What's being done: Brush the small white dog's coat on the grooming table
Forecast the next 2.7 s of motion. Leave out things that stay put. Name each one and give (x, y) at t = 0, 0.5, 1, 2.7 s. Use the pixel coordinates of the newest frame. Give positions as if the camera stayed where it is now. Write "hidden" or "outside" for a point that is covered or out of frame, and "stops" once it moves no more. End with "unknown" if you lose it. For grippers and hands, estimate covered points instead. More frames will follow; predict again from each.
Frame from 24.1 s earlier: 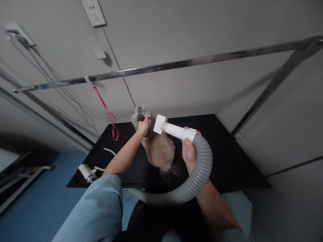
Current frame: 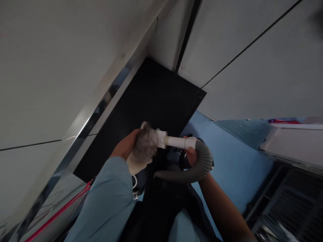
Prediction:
white grooming brush with gray hose: hidden (180, 141) (172, 148) (146, 206)

